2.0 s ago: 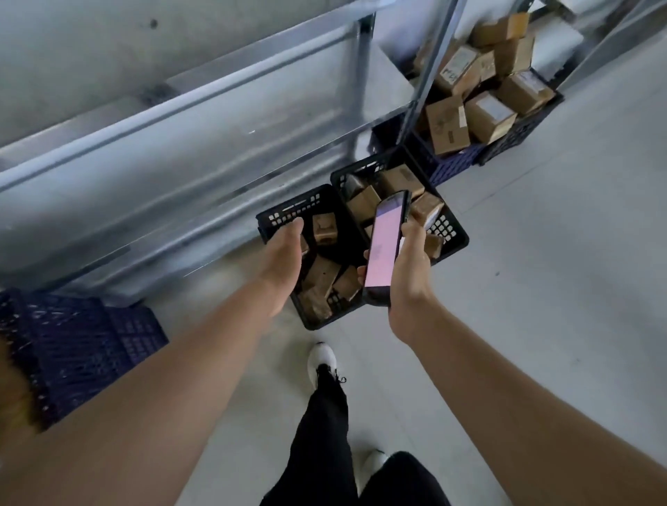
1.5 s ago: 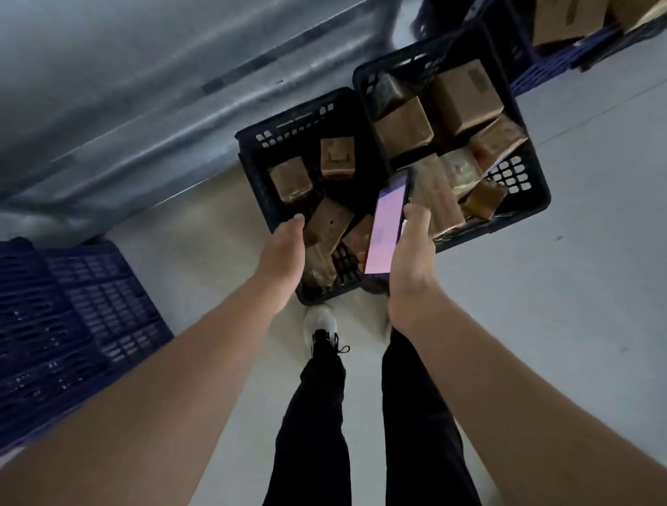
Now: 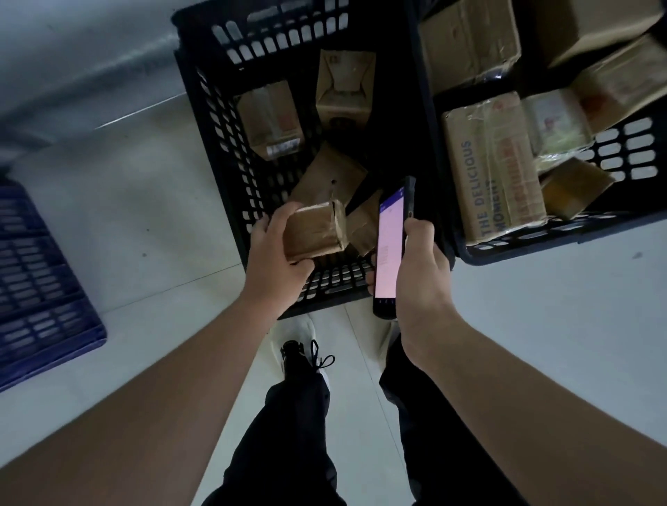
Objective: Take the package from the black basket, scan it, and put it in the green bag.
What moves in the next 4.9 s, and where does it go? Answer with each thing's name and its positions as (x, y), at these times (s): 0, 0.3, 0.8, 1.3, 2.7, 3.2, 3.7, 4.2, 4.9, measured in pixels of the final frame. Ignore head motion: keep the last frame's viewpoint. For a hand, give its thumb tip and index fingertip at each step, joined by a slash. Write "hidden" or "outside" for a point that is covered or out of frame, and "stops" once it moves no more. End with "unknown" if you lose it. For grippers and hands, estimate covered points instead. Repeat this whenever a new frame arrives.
small taped cardboard box with white label: (315, 231) (303, 209) (84, 74) hidden hidden hidden hidden hidden hidden
left hand: (306, 264)/(305, 208) (301, 260)/(277, 196) (66, 166)/(98, 101) unknown
right hand: (408, 227)/(388, 253) (419, 215)/(382, 247) unknown

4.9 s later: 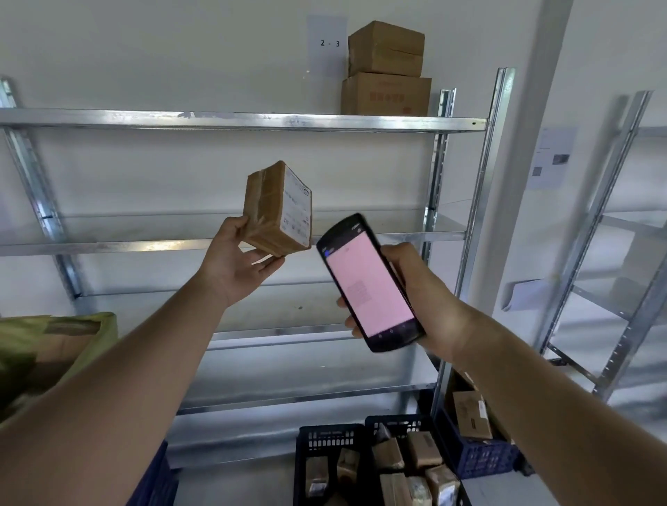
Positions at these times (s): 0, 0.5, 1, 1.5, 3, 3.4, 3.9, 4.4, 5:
black handheld scanner phone: (370, 283) (287, 273) (24, 311) (9, 299) (65, 318) (51, 316) (19, 328) outside outside
small taped cardboard box with white label: (277, 210) (192, 236) outside outside (19, 363) (13, 360) stops
left hand: (254, 218)/(265, 220) (159, 256)/(179, 256) outside outside (5, 364)/outside (3, 360)/outside outside outside outside
right hand: (383, 247)/(347, 276) (311, 248)/(268, 254) (44, 285)/(5, 294) (23, 278)/outside (74, 307)/(63, 314) (60, 305)/(50, 312) (32, 314)/(20, 322) outside outside

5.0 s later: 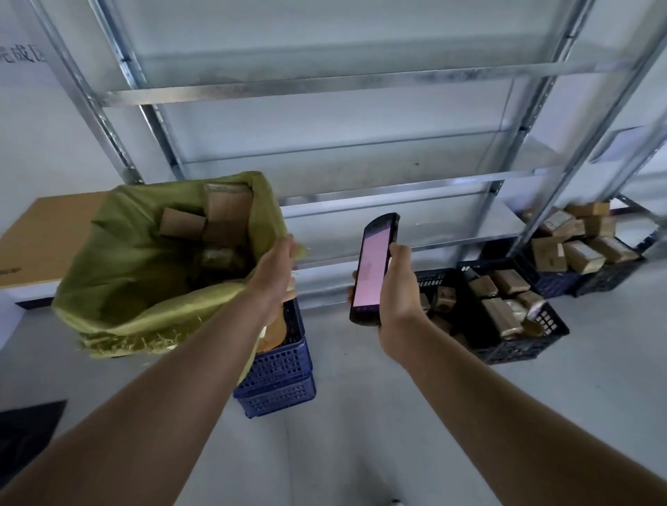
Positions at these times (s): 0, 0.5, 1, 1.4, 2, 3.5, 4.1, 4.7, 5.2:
black handheld scanner phone: (373, 269) (550, 292) (589, 271) (555, 260) (511, 279) (472, 311) (493, 279) (570, 202) (648, 126)
cardboard box with torn white label: hidden hidden (437, 331) (437, 331) (437, 331) (443, 311) (458, 275) (513, 203) (583, 134)
left hand: (289, 238)/(300, 246) (461, 258)/(460, 268) (515, 246)/(509, 256) (500, 247)/(495, 257) (472, 277)/(468, 281) (448, 307)/(436, 309) (452, 269)/(459, 276) (501, 200)/(507, 203) (567, 119)/(545, 113)
right hand: (390, 254)/(364, 265) (572, 282)/(537, 288) (604, 260)/(578, 266) (565, 252)/(549, 258) (516, 271)/(505, 277) (475, 304)/(469, 313) (499, 272)/(489, 279) (586, 184)/(562, 198) outside/(634, 125)

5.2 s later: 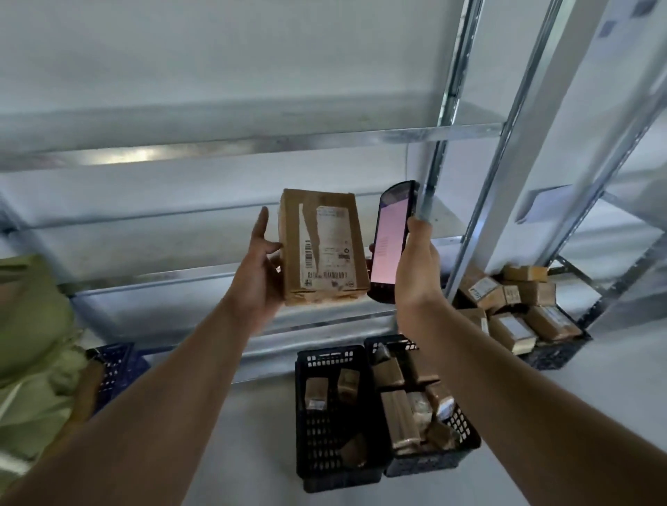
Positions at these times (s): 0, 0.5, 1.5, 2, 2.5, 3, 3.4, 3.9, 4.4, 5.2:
black handheld scanner phone: (392, 242) (338, 253) (442, 362) (463, 410) (443, 426) (444, 408) (406, 310) (77, 375) outside outside
cardboard box with torn white label: (322, 246) (269, 252) (269, 219) (273, 209) (258, 196) (263, 200) (256, 226) (33, 317) outside outside
left hand: (282, 228)/(280, 213) (199, 225)/(237, 228) (245, 238)/(235, 217) (248, 226)/(241, 202) (247, 210)/(230, 190) (248, 217)/(235, 196) (235, 244)/(218, 232) outside outside outside
right hand: (412, 221)/(380, 238) (369, 232)/(323, 238) (449, 311)/(406, 355) (454, 345)/(420, 395) (433, 351)/(399, 412) (434, 341)/(396, 397) (448, 266)/(370, 281) (94, 324)/(40, 339) outside outside

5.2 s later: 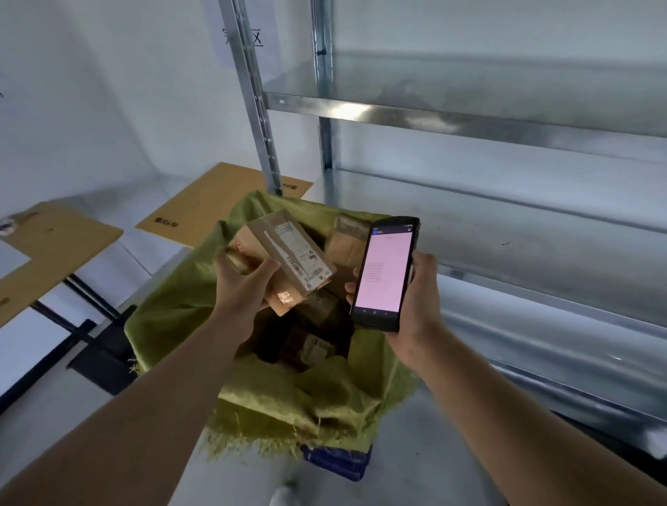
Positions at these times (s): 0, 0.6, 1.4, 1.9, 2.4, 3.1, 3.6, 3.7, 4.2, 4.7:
black handheld scanner phone: (385, 273) (378, 235) (406, 240) (389, 236) (370, 242) outside hidden hidden outside outside
cardboard box with torn white label: (281, 261) (291, 226) (303, 217) stops
left hand: (278, 261)/(237, 245) (302, 199)/(256, 201) (307, 212)/(301, 212) (298, 216)/(304, 223) (289, 214)/(306, 221) (354, 358)/(379, 354) outside outside outside outside
right hand: (413, 251)/(374, 254) (397, 220)/(372, 224) (424, 226)/(397, 228) (407, 222)/(381, 225) (388, 226)/(366, 228) outside/(445, 500) unknown

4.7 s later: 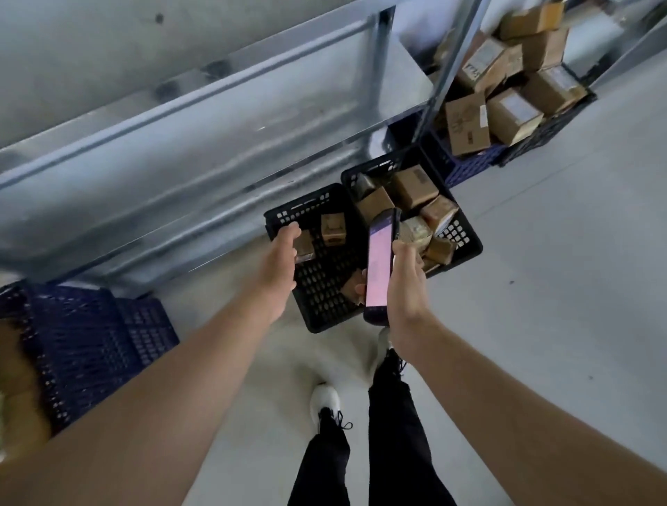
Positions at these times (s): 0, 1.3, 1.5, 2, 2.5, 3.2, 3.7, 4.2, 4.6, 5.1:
black handheld scanner phone: (380, 266) (339, 253) (342, 253) (344, 248) (355, 234) (642, 302) hidden hidden hidden hidden
cardboard box with red stripe: (302, 246) (299, 239) (304, 245) (308, 246) (307, 237) (240, 251) hidden hidden hidden hidden
left hand: (294, 225)/(306, 228) (314, 240)/(300, 230) (318, 241)/(306, 237) (313, 232)/(291, 234) (292, 216)/(303, 231) (84, 228)/(189, 221) unknown
right hand: (392, 250)/(367, 259) (342, 242)/(336, 245) (344, 242)/(339, 246) (347, 237)/(338, 248) (361, 221)/(344, 238) unknown

